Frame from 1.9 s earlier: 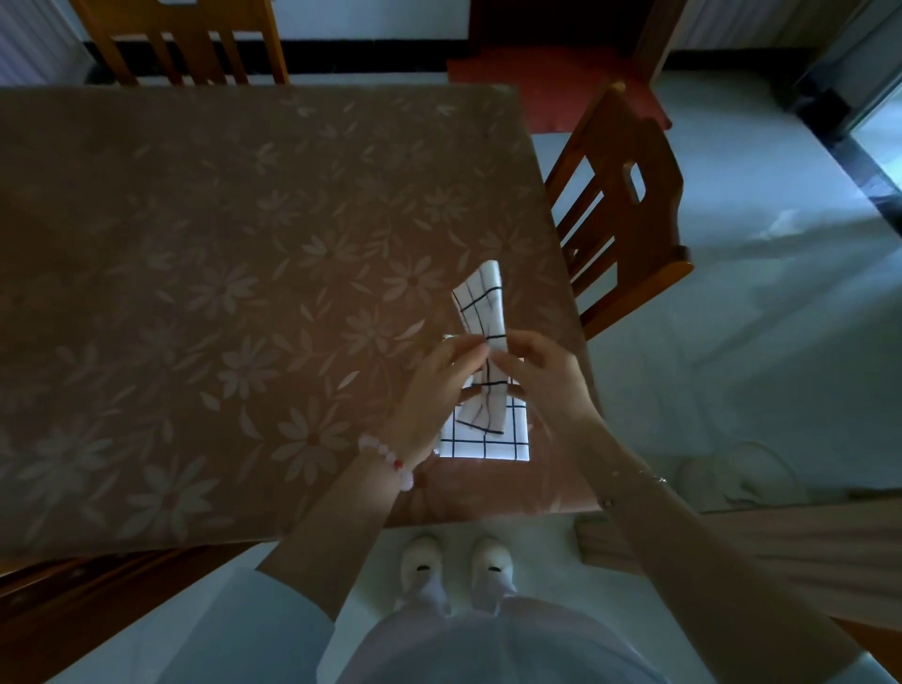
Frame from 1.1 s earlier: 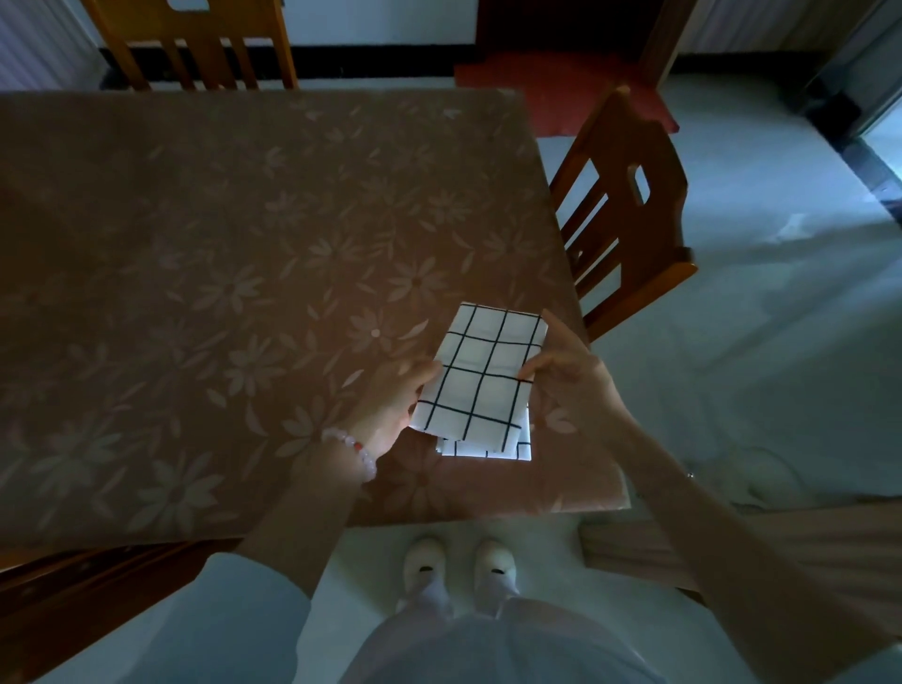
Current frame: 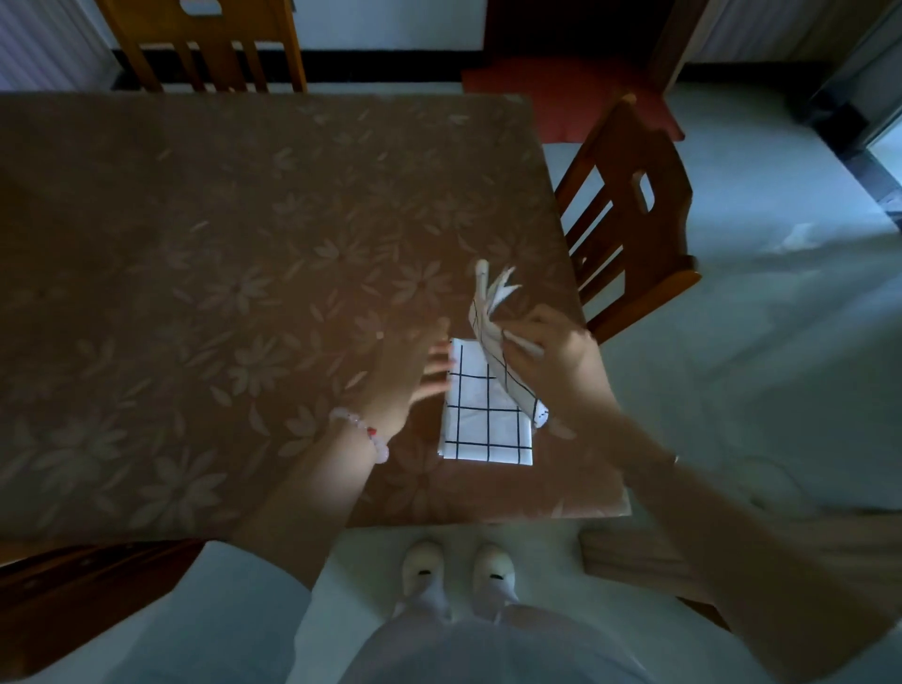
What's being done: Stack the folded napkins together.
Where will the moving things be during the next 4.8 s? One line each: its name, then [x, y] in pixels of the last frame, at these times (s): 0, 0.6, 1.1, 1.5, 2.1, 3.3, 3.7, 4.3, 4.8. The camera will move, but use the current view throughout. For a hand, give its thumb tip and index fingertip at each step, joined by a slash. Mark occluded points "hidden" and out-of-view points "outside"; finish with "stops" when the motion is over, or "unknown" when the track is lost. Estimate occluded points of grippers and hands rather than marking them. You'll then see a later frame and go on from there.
white folded napkin with black grid: [503, 346] [482, 379] [488, 390] [491, 402] stops
left hand: [446, 322]/[448, 337] [458, 378]/[467, 374] [446, 386]/[449, 359] [449, 402]/[447, 381] [441, 412]/[445, 399] [464, 466]/[457, 417] [450, 446]/[441, 408] [281, 451]/[312, 453] outside
right hand: [507, 337]/[501, 331] [507, 386]/[509, 382] [526, 405]/[529, 418] [523, 412]/[534, 404] [526, 407]/[529, 407] [490, 459]/[498, 418] [500, 440]/[505, 397] [386, 410]/[372, 435] outside

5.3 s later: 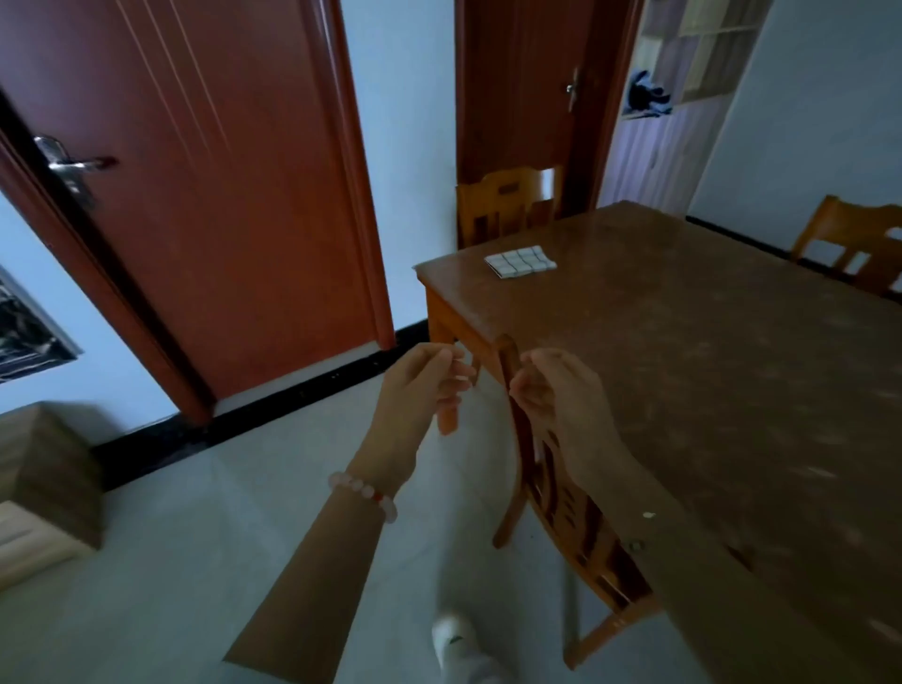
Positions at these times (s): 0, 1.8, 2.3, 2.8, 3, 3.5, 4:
white folded napkin with black grid: [520, 261] [520, 261] [514, 262] [530, 244] [534, 240] [542, 253] [561, 316]
left hand: [445, 353]/[466, 357] [489, 235]/[493, 239] [496, 259]/[497, 265] [508, 239]/[512, 243] [513, 230]/[519, 233] [520, 243]/[531, 241] [543, 293]/[558, 292]

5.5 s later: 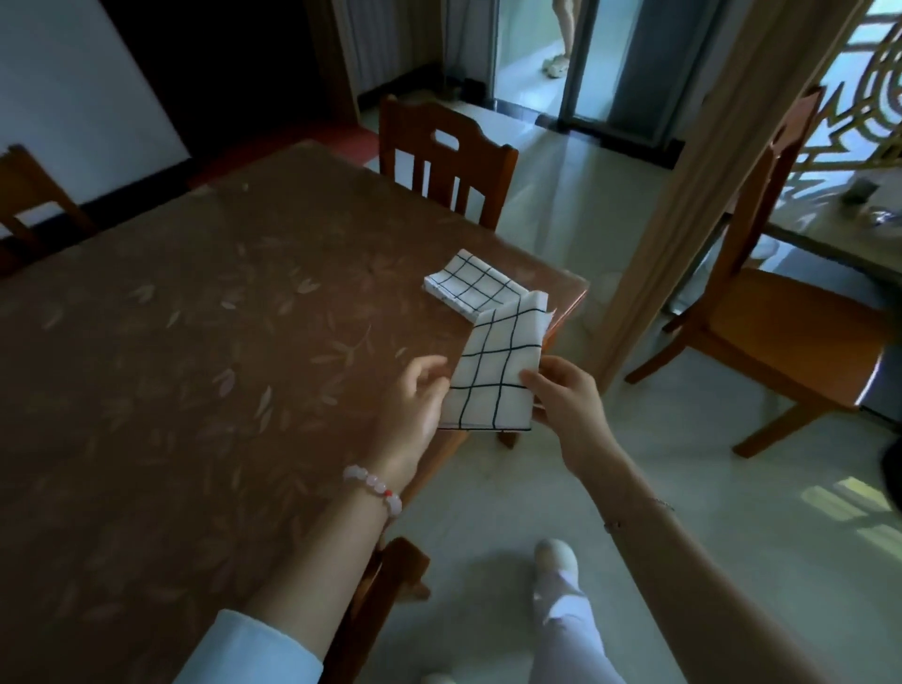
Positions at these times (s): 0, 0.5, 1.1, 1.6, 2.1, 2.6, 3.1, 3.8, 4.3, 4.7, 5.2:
white folded napkin with black grid: [498, 367] [523, 250] [472, 240] [482, 246] [481, 267] [485, 257] [483, 267] stops
left hand: [444, 377]/[450, 357] [502, 276]/[509, 275] [450, 255]/[452, 238] [462, 279]/[453, 275] [458, 296]/[447, 293] [506, 304]/[483, 300] [503, 326]/[484, 310] [498, 331]/[492, 320] [507, 341]/[502, 327] [506, 340]/[504, 327] [495, 303]/[490, 304]
right hand: [520, 374]/[514, 367] [518, 281]/[507, 277] [487, 245]/[481, 249] [496, 254]/[506, 252] [495, 270]/[488, 270] [514, 296]/[498, 279] [515, 304]/[511, 297] [519, 294]/[521, 301] [514, 295]/[507, 282] [515, 292]/[511, 281] [525, 294]/[516, 288]

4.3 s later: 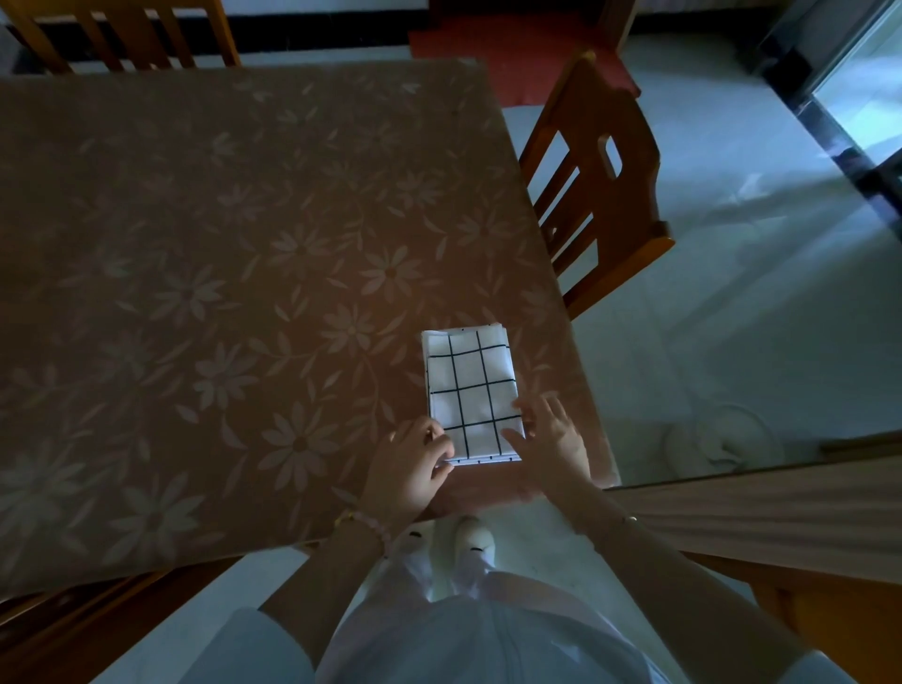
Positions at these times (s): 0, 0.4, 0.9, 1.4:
left hand: [446, 479]/[444, 465] [445, 477]/[444, 470] [463, 429]/[462, 422] [451, 416]/[452, 405]
right hand: [505, 429]/[513, 405] [509, 426]/[519, 407] [513, 442]/[510, 426] [529, 420]/[523, 411]

